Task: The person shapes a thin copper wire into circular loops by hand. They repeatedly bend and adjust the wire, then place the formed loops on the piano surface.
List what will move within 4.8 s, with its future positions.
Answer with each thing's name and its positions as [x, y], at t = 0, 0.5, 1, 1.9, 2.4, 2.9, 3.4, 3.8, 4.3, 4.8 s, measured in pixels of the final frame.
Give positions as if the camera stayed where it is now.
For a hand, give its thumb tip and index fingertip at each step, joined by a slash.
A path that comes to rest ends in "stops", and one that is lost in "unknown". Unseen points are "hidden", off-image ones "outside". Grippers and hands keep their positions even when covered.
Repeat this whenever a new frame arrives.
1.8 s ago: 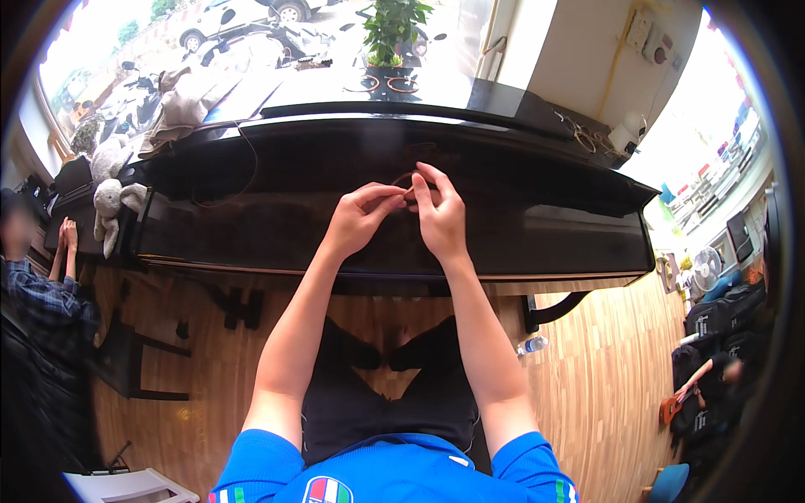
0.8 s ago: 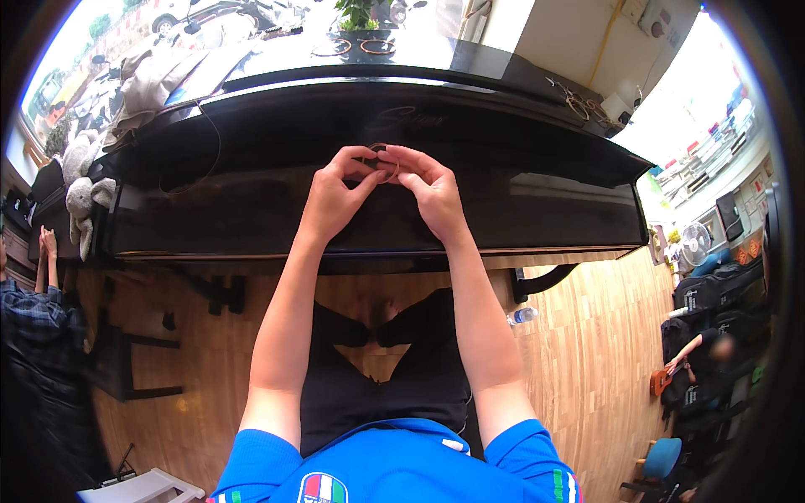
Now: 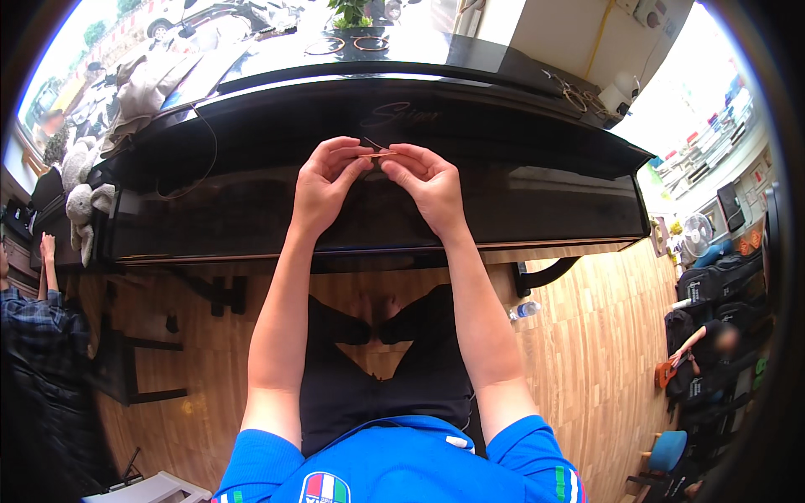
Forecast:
thin copper wire coil: [375, 153] [384, 167] [376, 169] [374, 170] [365, 163] [355, 160] [370, 175] stops
left hand: [366, 162]/[359, 139] [362, 163]/[376, 168] [368, 162]/[367, 152] [354, 155]/[371, 163] [346, 148]/[353, 149] [346, 148]/[350, 145] [363, 160]/[366, 159] [355, 158]/[368, 171] [369, 170]/[375, 166] [370, 171]/[373, 162]
right hand: [395, 155]/[389, 152] [396, 157]/[393, 160] [392, 163]/[388, 161] [392, 161]/[386, 154] [391, 164]/[385, 160] [393, 161]/[388, 160] [392, 162]/[384, 160] [384, 174]/[379, 174] [388, 169]/[383, 168] [388, 168]/[383, 167]

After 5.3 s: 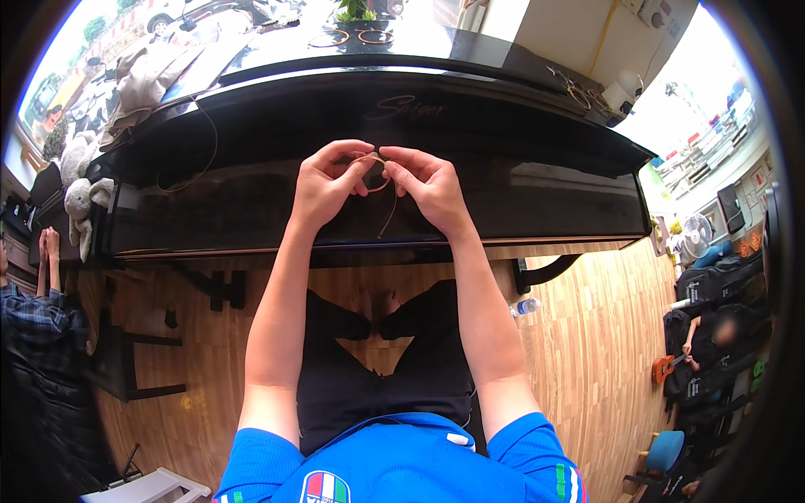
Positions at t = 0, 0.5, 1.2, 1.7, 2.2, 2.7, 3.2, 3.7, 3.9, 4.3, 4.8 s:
thin copper wire coil: [372, 174] [370, 165] [368, 168] [357, 159] [366, 153] [362, 145] [336, 145] [341, 153] [348, 156] [356, 165] [376, 168]
left hand: [368, 160]/[369, 145] [364, 154]/[368, 150] [349, 145]/[373, 160] [345, 139]/[358, 149] [357, 144]/[375, 154] [359, 148]/[367, 134] [323, 136]/[331, 115] [329, 141]/[354, 142] [347, 151]/[366, 146] [367, 157]/[379, 153] [374, 170]/[378, 165]
right hand: [390, 167]/[382, 151] [389, 166]/[384, 156] [392, 160]/[384, 157] [390, 165]/[384, 161] [398, 157]/[390, 154] [398, 165]/[385, 165] [391, 174]/[380, 177] [400, 154]/[392, 157] [409, 147]/[400, 149] [400, 155]/[395, 153] [391, 164]/[387, 152]

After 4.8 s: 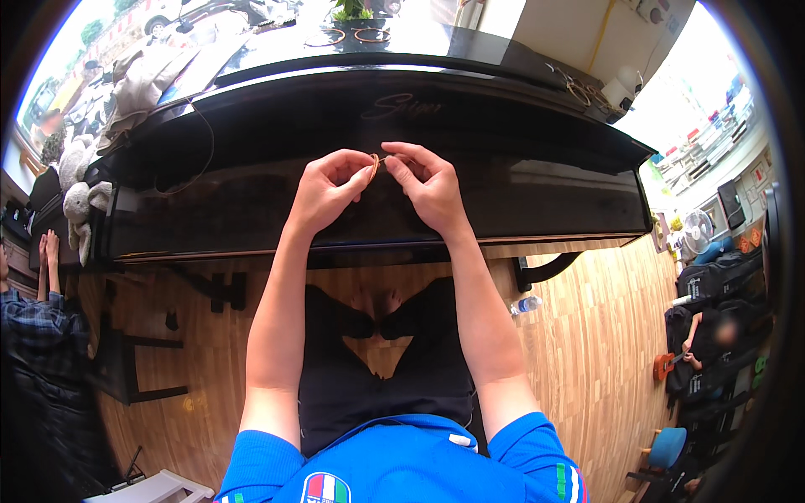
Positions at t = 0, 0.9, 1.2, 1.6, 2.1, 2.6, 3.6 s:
thin copper wire coil: [374, 167] [402, 151] [410, 147] [394, 161] [387, 165] [385, 161] [384, 187]
left hand: [371, 170]/[376, 165] [330, 144]/[353, 143] [332, 223]/[378, 150] [375, 171]/[374, 154] [368, 159]/[376, 156] [362, 153]/[370, 150] [378, 177]/[380, 155]
right hand: [389, 163]/[385, 151] [422, 140]/[414, 144] [434, 137]/[423, 141] [413, 145]/[404, 148] [401, 151]/[393, 153] [408, 144]/[393, 146] [390, 170]/[390, 167]

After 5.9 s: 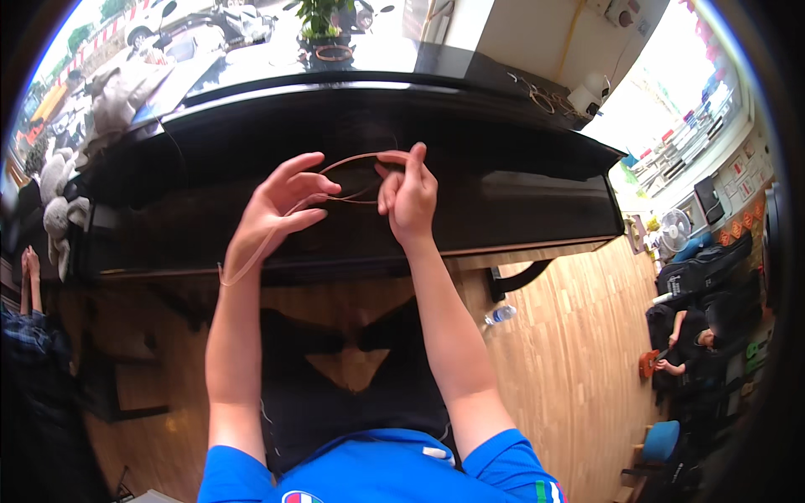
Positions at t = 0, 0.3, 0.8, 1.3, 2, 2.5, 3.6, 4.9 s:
thin copper wire coil: [352, 176] [340, 211] [267, 202] [345, 333] [221, 301] [26, 194] [144, 143] [141, 141]
left hand: [326, 211]/[322, 154] [285, 281]/[298, 230] [173, 287]/[180, 254] [270, 374]/[256, 313] [92, 331]/[108, 342] [29, 314]/[33, 311] [142, 164]/[150, 157] [173, 148]/[171, 152]
right hand: [426, 147]/[380, 161] [416, 144]/[385, 161] [375, 196]/[374, 198] [396, 309]/[390, 311] [419, 275]/[413, 267] outside [245, 49]/[247, 39] [353, 182]/[352, 168]

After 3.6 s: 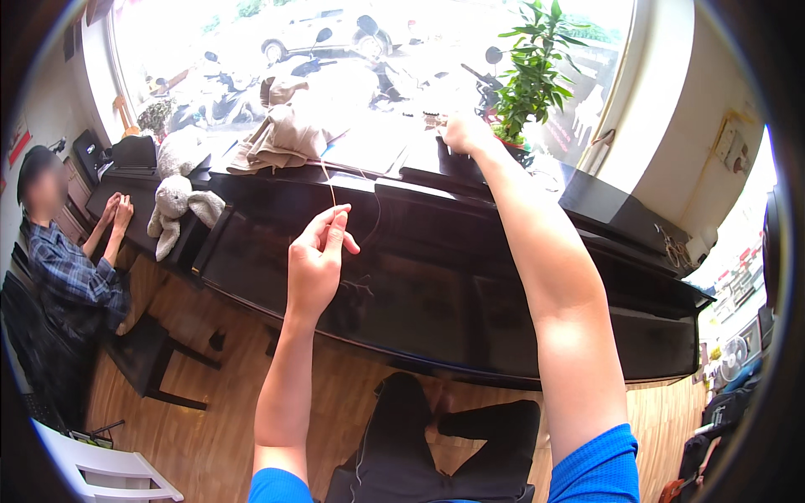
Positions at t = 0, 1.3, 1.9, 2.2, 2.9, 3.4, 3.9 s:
thin copper wire coil: [330, 182] [348, 193] [402, 215] [444, 263] [395, 236] [409, 218] [402, 201]
left hand: [344, 216]/[349, 209] [367, 206]/[358, 206] [396, 216]/[373, 231] [517, 197]/[499, 195] [374, 195]/[334, 189] [394, 154]/[378, 164] [401, 137]/[387, 139]
right hand: [449, 127]/[448, 115] [538, 308]/[538, 294] [538, 311]/[535, 302] stops

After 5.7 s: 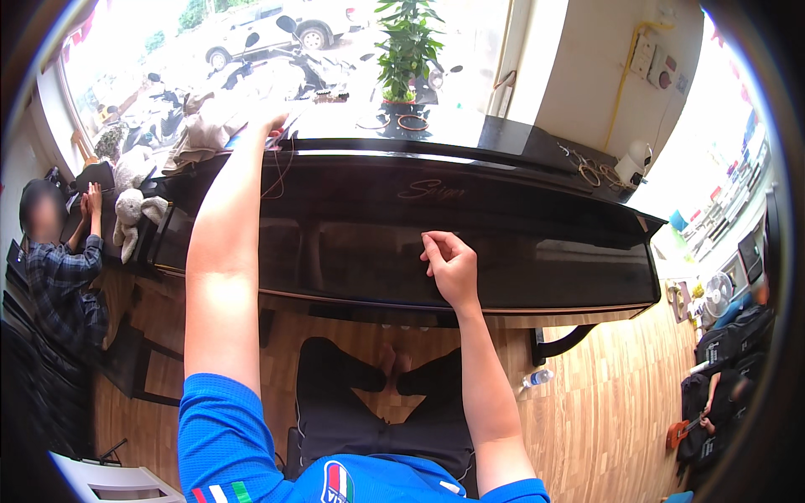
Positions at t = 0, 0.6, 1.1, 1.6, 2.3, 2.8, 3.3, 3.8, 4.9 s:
thin copper wire coil: [371, 121] [371, 121] [371, 121] [368, 115] [406, 230] [405, 233] [405, 236] [421, 241] [410, 236]
left hand: [268, 117]/[266, 133] [268, 112]/[267, 130] [271, 50]/[268, 57] [374, 119]/[366, 118] [390, 224]/[392, 220] [392, 227]/[396, 225] [400, 230]/[401, 230] [412, 246]/[412, 245] [392, 235]/[398, 229]
right hand: [427, 238]/[424, 238] [428, 238]/[424, 237] [427, 238]/[423, 237] [427, 238]/[423, 238] [425, 226]/[420, 219] [432, 239]/[422, 232] [425, 246]/[425, 242] [433, 239]/[435, 234] [424, 242]/[421, 235]

